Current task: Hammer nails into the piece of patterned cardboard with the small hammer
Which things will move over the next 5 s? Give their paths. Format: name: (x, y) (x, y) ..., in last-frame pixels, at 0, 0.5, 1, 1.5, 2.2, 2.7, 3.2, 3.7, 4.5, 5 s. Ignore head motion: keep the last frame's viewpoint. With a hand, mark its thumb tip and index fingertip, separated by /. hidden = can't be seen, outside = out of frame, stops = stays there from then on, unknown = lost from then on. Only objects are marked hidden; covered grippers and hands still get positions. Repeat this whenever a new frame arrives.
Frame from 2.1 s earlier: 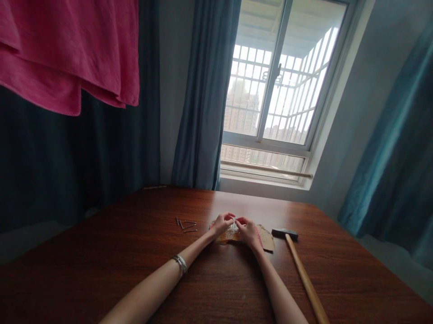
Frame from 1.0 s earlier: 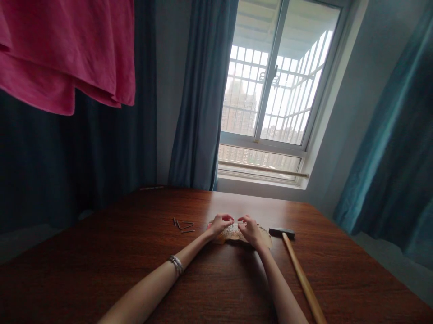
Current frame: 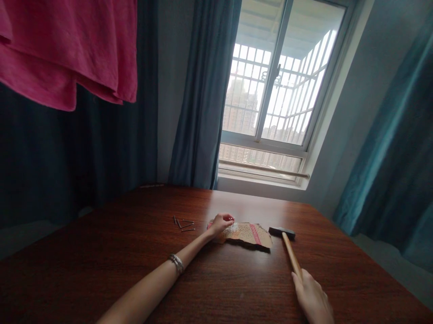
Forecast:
small hammer with wooden handle: (295, 263) (260, 235) (252, 235) (250, 237) (249, 237) (248, 238) (250, 237) (288, 249) (293, 259) (294, 260)
right hand: (298, 276)/(296, 281) (271, 256)/(266, 261) (260, 250)/(258, 257) (258, 252)/(256, 258) (255, 251)/(254, 257) (255, 251)/(253, 259) (258, 252)/(254, 256) (288, 265)/(292, 257) (297, 276)/(297, 267) (301, 282)/(298, 274)

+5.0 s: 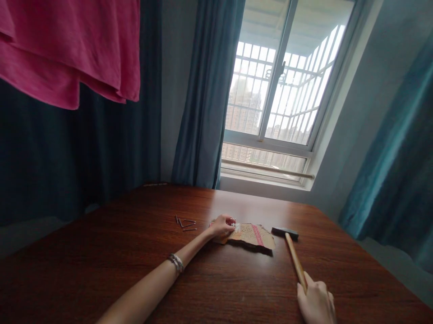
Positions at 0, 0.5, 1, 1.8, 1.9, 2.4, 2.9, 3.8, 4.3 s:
metal nail: (177, 220) (177, 220) (177, 220) (178, 220) (178, 219) (199, 208) (236, 218) (241, 223) (237, 223)
left hand: (235, 229)/(235, 226) (234, 229)/(235, 227) (231, 218)/(231, 216) (178, 217)/(174, 219) (178, 218)/(174, 219) (201, 207)/(199, 209) (235, 215)/(234, 218) (234, 220)/(238, 212) (236, 222)/(239, 215)
right hand: (304, 286)/(302, 278) (257, 228)/(252, 226) (247, 229)/(244, 231) (250, 230)/(247, 230) (250, 230)/(247, 230) (250, 226)/(245, 224) (238, 222)/(236, 219) (242, 220)/(241, 219) (239, 222)/(237, 222)

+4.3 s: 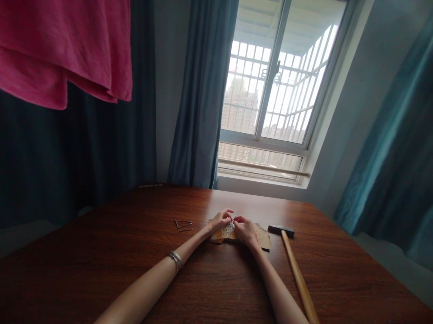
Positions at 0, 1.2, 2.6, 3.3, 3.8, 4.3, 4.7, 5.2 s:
small hammer with wooden handle: (294, 265) (294, 265) (290, 249) (250, 240) (248, 240) stops
left hand: (232, 221)/(235, 214) (234, 222)/(234, 222) (233, 223)/(234, 223) stops
right hand: (235, 221)/(233, 221) (239, 223)/(236, 222) (297, 276)/(298, 272) (263, 263)/(258, 267) (262, 265)/(254, 261) (262, 262)/(255, 260) (261, 263)/(254, 259) (260, 262)/(254, 256)

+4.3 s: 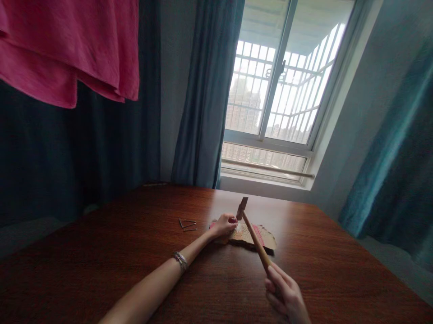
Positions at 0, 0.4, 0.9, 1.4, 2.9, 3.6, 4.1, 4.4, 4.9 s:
small hammer with wooden handle: (257, 243) (256, 243) (256, 242) (256, 242) (292, 261) stops
left hand: (237, 224)/(237, 224) (237, 224)/(237, 225) (236, 225)/(236, 225) (236, 225)/(237, 225) (236, 225)/(236, 225) (237, 225)/(236, 225) (236, 225)/(236, 225) (237, 225)/(236, 225) (230, 211)/(230, 210)
right hand: (270, 265)/(262, 263) (269, 266)/(261, 261) (268, 265)/(261, 259) (268, 263)/(260, 261) (302, 281)/(305, 277) (303, 294)/(304, 289) (261, 226)/(259, 226) (252, 225)/(249, 226) (251, 229)/(249, 228)

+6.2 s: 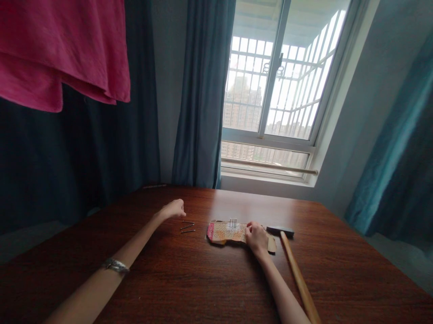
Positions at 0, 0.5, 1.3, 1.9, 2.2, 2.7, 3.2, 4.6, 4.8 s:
metal nail: (185, 215) (233, 218) (241, 222) (237, 223) stops
left hand: (184, 216)/(181, 217) (232, 219)/(231, 221) (234, 224)/(233, 215) (235, 224)/(235, 223) stops
right hand: (250, 228)/(248, 228) (239, 221)/(236, 221) (244, 217)/(242, 218) (240, 221)/(238, 220) (240, 222)/(237, 222) (239, 225)/(237, 226) (240, 225)/(237, 226) (307, 279)/(313, 276) (297, 292)/(303, 289)

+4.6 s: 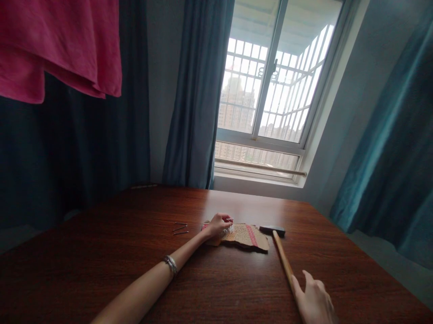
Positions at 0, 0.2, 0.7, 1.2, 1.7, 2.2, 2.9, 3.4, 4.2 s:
small hammer with wooden handle: (286, 265) (286, 264) (279, 242) (252, 242) (252, 240) (251, 240) (249, 240) (263, 240) (291, 263)
right hand: (298, 275)/(303, 272) (289, 287)/(294, 285) (286, 265)/(286, 264) (263, 263)/(259, 265) (263, 262)/(259, 266) (260, 262)/(257, 266) (259, 262)/(255, 264) (274, 267)/(274, 259) (301, 285)/(304, 281)

